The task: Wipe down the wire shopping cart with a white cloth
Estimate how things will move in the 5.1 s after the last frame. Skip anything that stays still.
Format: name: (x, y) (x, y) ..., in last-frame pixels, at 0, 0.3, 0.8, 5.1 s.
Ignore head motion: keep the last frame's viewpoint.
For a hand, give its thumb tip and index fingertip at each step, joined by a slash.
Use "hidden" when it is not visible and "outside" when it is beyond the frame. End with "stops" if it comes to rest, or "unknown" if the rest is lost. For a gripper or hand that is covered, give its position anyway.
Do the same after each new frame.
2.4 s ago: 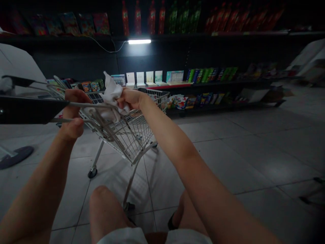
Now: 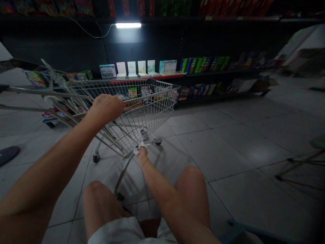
wire shopping cart: (124, 119) (123, 118) (119, 123) (112, 119)
white cloth: (139, 148) (135, 117) (130, 149) (128, 134)
left hand: (125, 106)/(117, 108) (120, 105)/(112, 109) (112, 108)/(101, 113) (158, 166)/(160, 166)
right hand: (137, 142)/(136, 145) (129, 117)/(130, 114) (130, 148)/(129, 145) (129, 134)/(125, 131)

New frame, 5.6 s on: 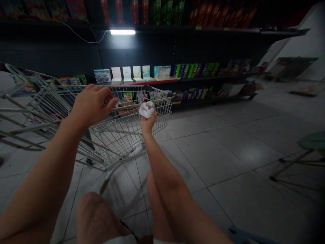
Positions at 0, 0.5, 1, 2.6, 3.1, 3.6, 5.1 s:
wire shopping cart: (107, 126) (105, 127) (100, 129) (95, 135) (89, 135) (84, 136) (81, 139)
white cloth: (147, 110) (144, 121) (147, 107) hidden (152, 119) (142, 111) (131, 155)
left hand: (119, 103)/(113, 105) (113, 112)/(107, 119) (101, 117)/(96, 124) (86, 125)/(82, 132) (76, 126)/(76, 128) (63, 126)/(58, 134) (114, 123)/(106, 123)
right hand: (141, 115)/(142, 109) (145, 120)/(143, 117) (146, 110)/(141, 102) unknown

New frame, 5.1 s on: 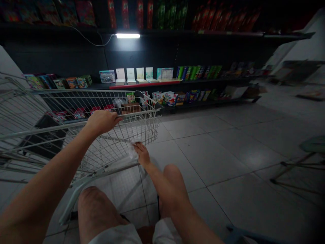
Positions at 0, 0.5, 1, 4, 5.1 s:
wire shopping cart: (89, 134) (85, 137) (86, 136) (76, 144) (68, 145)
white cloth: (134, 150) (145, 145) (139, 129) hidden outside
left hand: (121, 119)/(113, 120) (113, 123)/(105, 124) (108, 127)/(98, 128) (63, 137)/(56, 121) (4, 134)/outside
right hand: (136, 144)/(135, 141) (147, 136)/(146, 136) (139, 131)/(139, 123) (62, 121)/(66, 121) outside/(12, 144)

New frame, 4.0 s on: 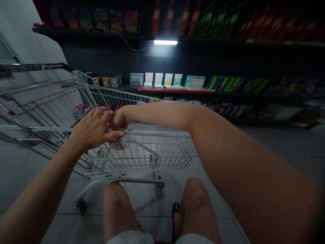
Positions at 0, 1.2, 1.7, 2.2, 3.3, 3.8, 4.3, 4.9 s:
wire shopping cart: (114, 139) (109, 139) (117, 134) (117, 134) (129, 124) (133, 123) (136, 119) (135, 120)
white cloth: hidden (67, 153) (144, 145) (182, 141) (190, 150) (181, 173) (170, 175) (179, 168)
left hand: (123, 134)/(112, 117) (82, 122)/(67, 98) (84, 119)/(70, 96) (93, 104)/(83, 92) (171, 149)/(167, 128) (191, 140)/(178, 143) (197, 146)/(183, 151) (190, 144)/(179, 151)
right hand: (136, 121)/(132, 120) (84, 139)/(88, 133) unknown

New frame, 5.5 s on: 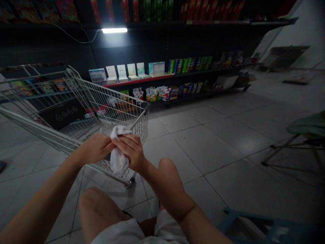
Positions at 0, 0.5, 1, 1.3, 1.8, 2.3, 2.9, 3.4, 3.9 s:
wire shopping cart: (85, 123) (87, 124) (83, 128) stops
white cloth: (119, 150) (135, 124) (131, 131) (137, 118) (136, 129) (132, 153) (144, 141) (146, 150) (116, 173)
left hand: (117, 142)/(111, 151) (114, 156)/(107, 159) unknown
right hand: (123, 143)/(117, 133) (134, 125)/(128, 119) (130, 133)/(122, 129) (135, 119)/(130, 115) (135, 130)/(136, 120) (131, 149)/(131, 142) (140, 141)/(138, 138) (137, 150)/(136, 147) (113, 169)/(115, 169)

